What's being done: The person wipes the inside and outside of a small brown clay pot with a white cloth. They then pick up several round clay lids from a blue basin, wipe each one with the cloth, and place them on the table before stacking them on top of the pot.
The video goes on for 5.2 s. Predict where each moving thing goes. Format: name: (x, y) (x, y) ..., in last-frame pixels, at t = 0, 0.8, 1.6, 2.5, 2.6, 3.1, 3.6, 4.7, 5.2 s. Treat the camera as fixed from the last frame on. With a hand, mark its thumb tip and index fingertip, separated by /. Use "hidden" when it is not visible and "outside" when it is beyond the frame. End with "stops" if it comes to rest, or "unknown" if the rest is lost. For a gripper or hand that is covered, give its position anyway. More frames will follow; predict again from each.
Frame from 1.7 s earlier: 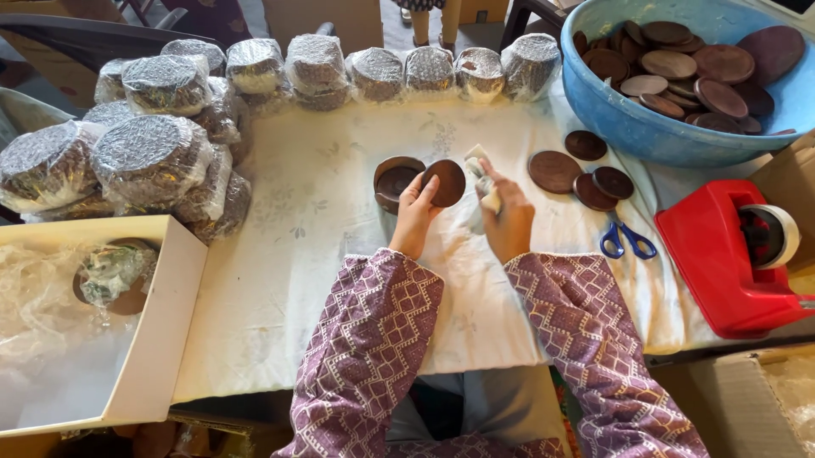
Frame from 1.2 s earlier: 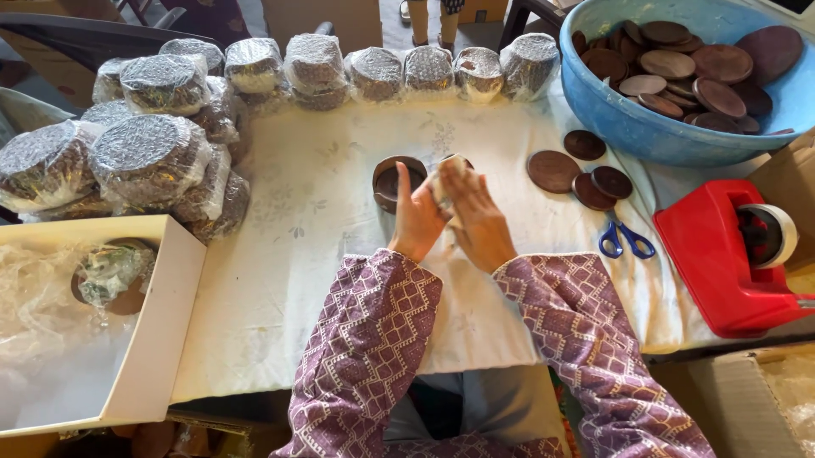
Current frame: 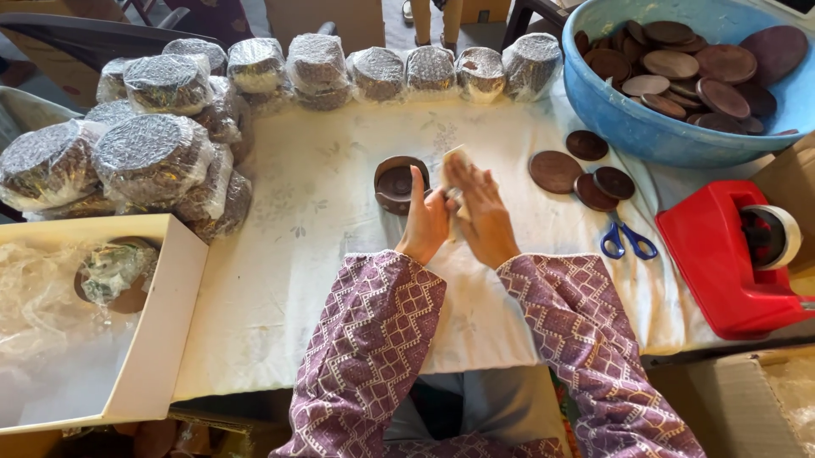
white wiping cloth: (455, 176) (468, 178) (468, 190) (473, 190) (470, 192) (468, 196) (467, 195) (596, 183) (587, 177)
round brown clay lid: hidden (454, 179) (455, 199) (456, 163) (459, 163) (406, 164) (401, 180) stops
left hand: (410, 167)/(461, 172) (405, 165)/(466, 163) (450, 180)/(461, 164) (435, 175)/(440, 157) (437, 172)/(443, 157) (387, 157)/(381, 145) (382, 171)/(374, 161) (388, 163)/(388, 154) (390, 163)/(391, 153)
right hand: (449, 207)/(450, 162) (457, 198)/(466, 158) (478, 202)/(469, 172) (474, 202)/(465, 178) (471, 205)/(461, 180) (474, 205)/(464, 181) (473, 207)/(463, 184) (588, 180)/(606, 168) (573, 182)/(595, 166)

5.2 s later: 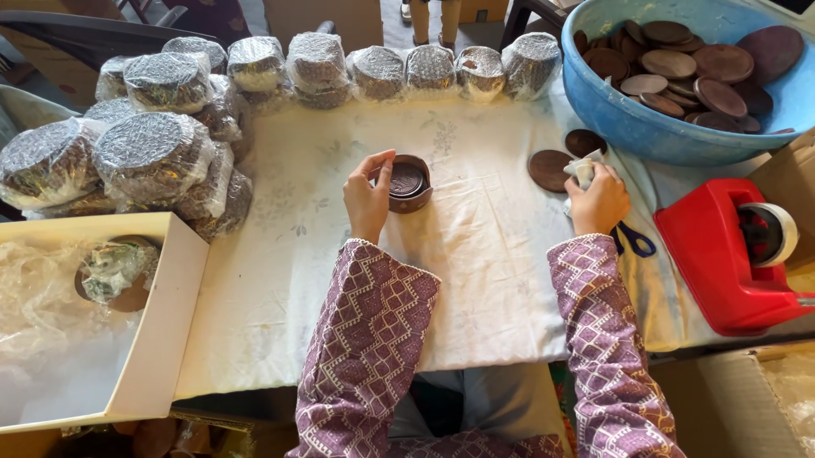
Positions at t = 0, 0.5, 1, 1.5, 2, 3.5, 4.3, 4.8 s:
white wiping cloth: (582, 174) (520, 174) (442, 190) (449, 187) (444, 186) (480, 184) (448, 187) (449, 183)
round dark brown clay lid: hidden (485, 187) (446, 167) (437, 162) (434, 157) (460, 198) (445, 167) (444, 161)
left hand: (389, 160)/(390, 151) (448, 180)/(448, 164) (423, 176)/(435, 166) (416, 164)/(426, 153) (410, 162)/(419, 150) (450, 187)/(459, 182) (422, 163)/(437, 161) (401, 157)/(438, 151)
right hand: (569, 179)/(590, 163) (502, 170)/(506, 162) (454, 211)/(444, 175) (470, 210)/(447, 170) (471, 214)/(441, 177) (482, 189)/(486, 163) (447, 207)/(447, 163) (447, 205)/(449, 160)

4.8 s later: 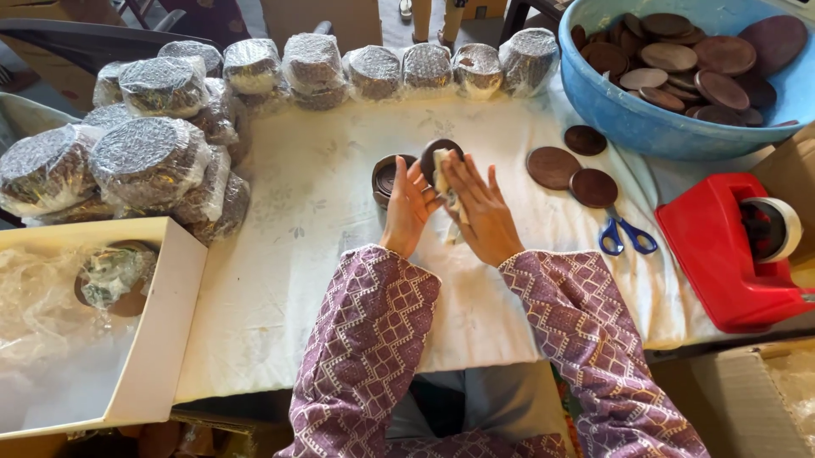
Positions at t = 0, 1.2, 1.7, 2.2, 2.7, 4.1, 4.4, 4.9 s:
white wiping cloth: (447, 184) (481, 179) (434, 205) (437, 195) (430, 202) (442, 193) stops
round dark brown clay lid: (441, 163) (463, 184) (438, 178) (444, 179) (437, 177) (452, 182) (431, 180) (424, 176)
left hand: (398, 159)/(436, 151) (442, 178)/(451, 169) (414, 169)/(440, 158) (422, 171)/(458, 164) (405, 166)/(440, 150) (417, 173)/(454, 159) (398, 167)/(433, 147) (388, 165)/(423, 142)
right hand: (445, 207)/(446, 162) (474, 182)/(484, 148) (441, 215)/(432, 183) (440, 208)/(434, 172) (434, 217)/(425, 180) (443, 203)/(435, 172) (445, 205)/(440, 175) (446, 204)/(437, 181)

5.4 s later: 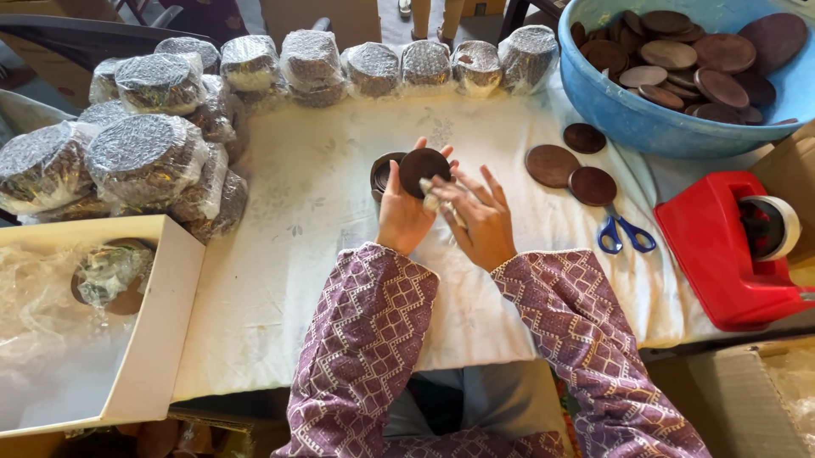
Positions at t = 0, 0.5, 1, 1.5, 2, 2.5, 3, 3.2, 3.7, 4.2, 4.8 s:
white wiping cloth: (436, 196) (430, 197) (436, 202) (434, 194) (432, 203) (485, 180) (464, 172) (463, 170) (484, 199) (489, 189) (510, 181)
round dark brown clay lid: (424, 172) (443, 176) (431, 176) (451, 178) (440, 179) (471, 189) (455, 176) (482, 183) (460, 174) (418, 155) (398, 174)
left hand: (390, 162)/(425, 140) (411, 166)/(445, 148) (401, 165)/(429, 147) (421, 167)/(454, 152) (410, 164)/(442, 150) (460, 188)/(473, 180) (429, 177)/(461, 166) (500, 217)/(482, 164) (470, 198)/(468, 156) (439, 183)/(405, 132) (379, 169)/(359, 152)
right hand: (441, 206)/(433, 189) (437, 207)/(424, 181) (441, 206)/(434, 184) (442, 204)/(433, 174) (440, 216)/(425, 186) (485, 175)/(488, 158) (463, 188)/(459, 164) (503, 167)/(468, 159) (484, 170)/(474, 166) (491, 168)/(486, 160) (515, 163)/(511, 153)

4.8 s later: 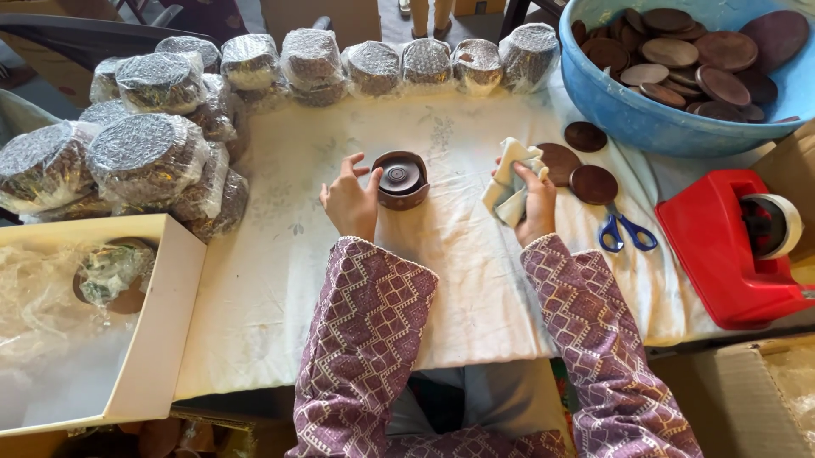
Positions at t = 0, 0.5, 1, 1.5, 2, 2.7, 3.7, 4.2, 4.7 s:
white wiping cloth: (512, 182) (577, 157) (589, 177) (533, 169) (455, 184) (447, 187) (460, 177) (504, 180) (441, 191)
round reddish-brown clay lid: (593, 184) (559, 180) (525, 176) (492, 172) (447, 184) (437, 159) (454, 185) (464, 186) (449, 174)
left hand: (379, 170)/(359, 153) (365, 159)/(355, 147) (382, 156)/(377, 139) (449, 181)/(452, 161) (442, 180)/(459, 179) (410, 164)/(434, 161) (440, 179)/(458, 180) (456, 188)/(438, 155) (397, 164)/(441, 172)
right hand: (517, 164)/(513, 154) (587, 144)/(594, 135) (569, 186)/(598, 166) (512, 170)/(523, 156) (453, 201)/(451, 164) (447, 209)/(439, 169) (447, 203)/(462, 154) (487, 173)/(492, 161) (438, 214)/(430, 176)

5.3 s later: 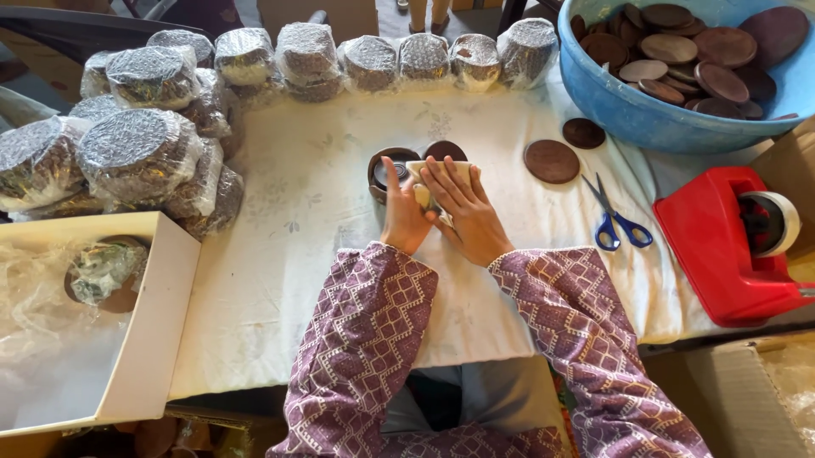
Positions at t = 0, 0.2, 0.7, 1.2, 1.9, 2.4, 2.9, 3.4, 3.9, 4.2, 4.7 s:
white wiping cloth: (434, 183) (460, 176) (484, 164) (499, 177) (453, 181) (471, 168) (484, 199) (436, 184) (480, 157) (475, 185) (487, 179)
round reddish-brown clay lid: (444, 164) (450, 169) (473, 179) (465, 185) (455, 192) (463, 190) (458, 177) (449, 176) (477, 181) (465, 186) (462, 182)
left hand: (385, 162)/(437, 158) (402, 162)/(452, 152) (494, 220)/(478, 164) (447, 184)/(444, 165) (421, 169)/(470, 169) (405, 175)/(459, 157) (463, 186)/(431, 138) (420, 173)/(444, 170) (457, 189)/(470, 176) (491, 224)/(465, 159) (475, 202)/(467, 154)
right hand: (426, 216)/(424, 169) (457, 184)/(466, 144) (501, 159)/(480, 162) (488, 176)/(496, 160) (449, 192)/(440, 161) (470, 177)/(473, 147) (476, 172)/(467, 169) (449, 206)/(436, 170) (484, 169)/(479, 144) (486, 168)/(462, 164) (484, 166)/(480, 161)

